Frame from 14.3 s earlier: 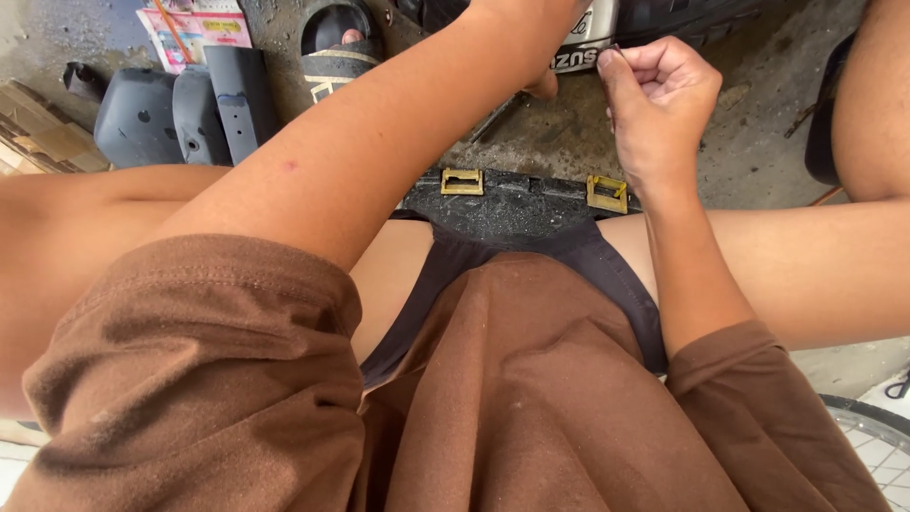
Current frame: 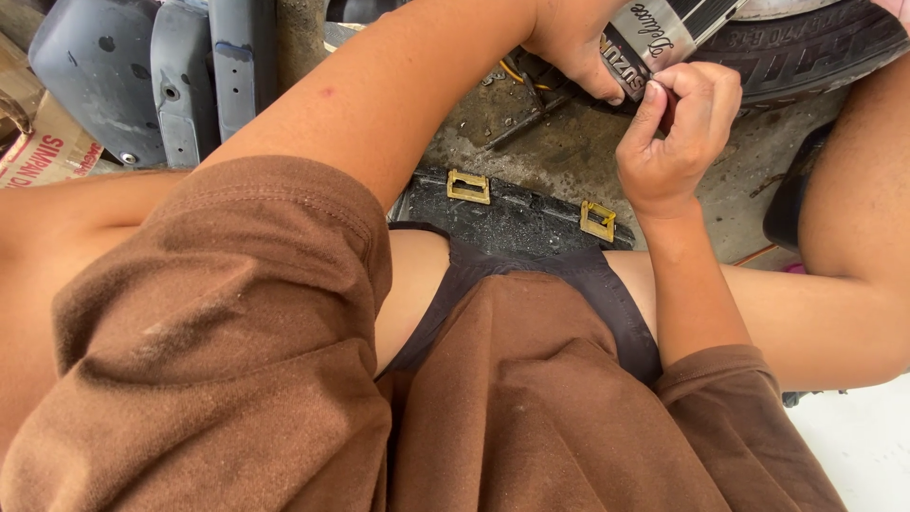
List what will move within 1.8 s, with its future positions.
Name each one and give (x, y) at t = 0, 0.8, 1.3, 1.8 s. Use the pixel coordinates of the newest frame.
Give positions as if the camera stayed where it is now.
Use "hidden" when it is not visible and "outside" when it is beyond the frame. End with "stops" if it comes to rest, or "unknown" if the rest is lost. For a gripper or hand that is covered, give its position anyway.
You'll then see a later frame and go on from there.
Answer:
thin red tool: (665, 114) (648, 120) (642, 131) (648, 118)

